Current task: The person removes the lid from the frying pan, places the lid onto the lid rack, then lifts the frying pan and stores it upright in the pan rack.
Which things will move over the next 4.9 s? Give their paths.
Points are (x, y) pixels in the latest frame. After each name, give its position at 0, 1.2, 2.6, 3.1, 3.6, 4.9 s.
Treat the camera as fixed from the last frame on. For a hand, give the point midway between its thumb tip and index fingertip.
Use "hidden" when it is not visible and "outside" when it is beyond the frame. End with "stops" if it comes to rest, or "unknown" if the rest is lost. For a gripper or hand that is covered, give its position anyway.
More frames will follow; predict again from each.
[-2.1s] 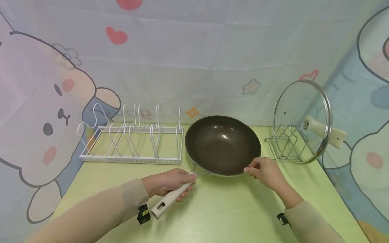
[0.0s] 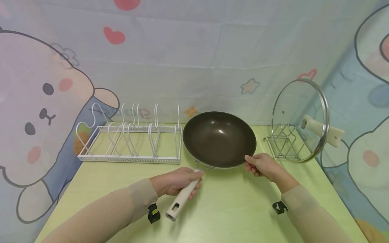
left hand: (201, 175) (218, 177) (223, 172) stops
right hand: (240, 159) (243, 151) (243, 149) (243, 149) (239, 163) (215, 199)

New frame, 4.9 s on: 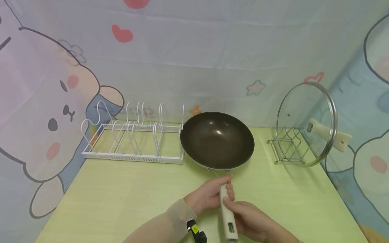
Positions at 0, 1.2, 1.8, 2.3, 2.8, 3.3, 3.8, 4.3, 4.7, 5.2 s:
white frying pan with dark interior: (218, 143) (218, 143) (218, 143) (218, 143) (218, 143) (221, 142) (221, 140) (216, 136) (212, 133) (211, 130)
right hand: (218, 201) (213, 195) (213, 197) (210, 197) (211, 199) (215, 201) (218, 203) (219, 202) (220, 202) (223, 203)

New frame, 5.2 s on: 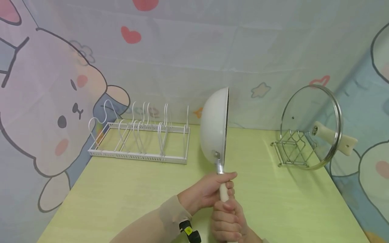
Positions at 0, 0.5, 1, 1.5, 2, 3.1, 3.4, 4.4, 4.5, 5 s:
white frying pan with dark interior: (215, 130) (220, 128) (219, 125) (215, 119) (212, 115) (198, 100) (195, 95) (175, 86) (173, 85) (168, 83)
left hand: (230, 174) (231, 173) (229, 171) (226, 168) (223, 163) (209, 154) (202, 151) (183, 146) (181, 145) (180, 142)
right hand: (226, 202) (229, 204) (227, 203) (225, 201) (221, 197) (204, 190) (196, 187) (173, 187) (171, 187) (168, 185)

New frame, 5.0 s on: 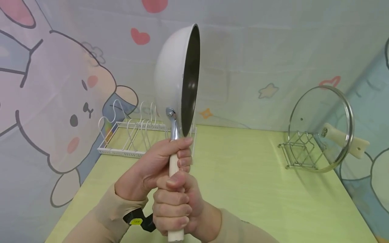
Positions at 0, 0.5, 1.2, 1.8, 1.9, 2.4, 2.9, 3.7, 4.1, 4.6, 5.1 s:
white frying pan with dark interior: (177, 84) (178, 89) (177, 96) (178, 99) (179, 99) (180, 100) (181, 102) (184, 106) (186, 109) (186, 113) (185, 116)
left hand: (188, 142) (188, 143) (188, 147) (189, 150) (189, 150) (192, 151) (196, 153) (198, 156) (199, 159) (198, 163) (198, 165)
right hand: (177, 184) (179, 182) (178, 182) (180, 184) (181, 184) (187, 185) (192, 186) (195, 188) (196, 190) (194, 193) (194, 195)

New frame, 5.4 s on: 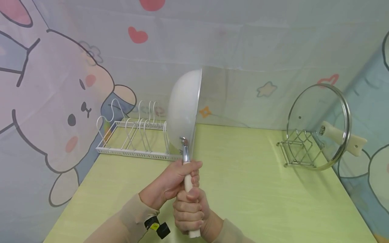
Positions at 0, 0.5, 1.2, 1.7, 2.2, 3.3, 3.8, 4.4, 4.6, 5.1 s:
right hand: (192, 195) (191, 197) (191, 201) (190, 202) (191, 201) (188, 191) (186, 191) (182, 190) stops

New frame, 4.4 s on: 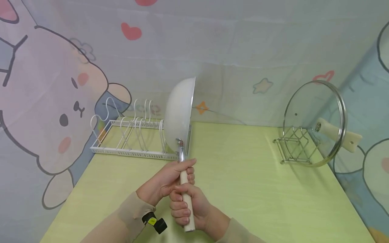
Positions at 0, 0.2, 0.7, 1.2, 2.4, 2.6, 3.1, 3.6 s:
right hand: (179, 190) (179, 190) (179, 190) (178, 190) (178, 188) (181, 187) (195, 184) (205, 180)

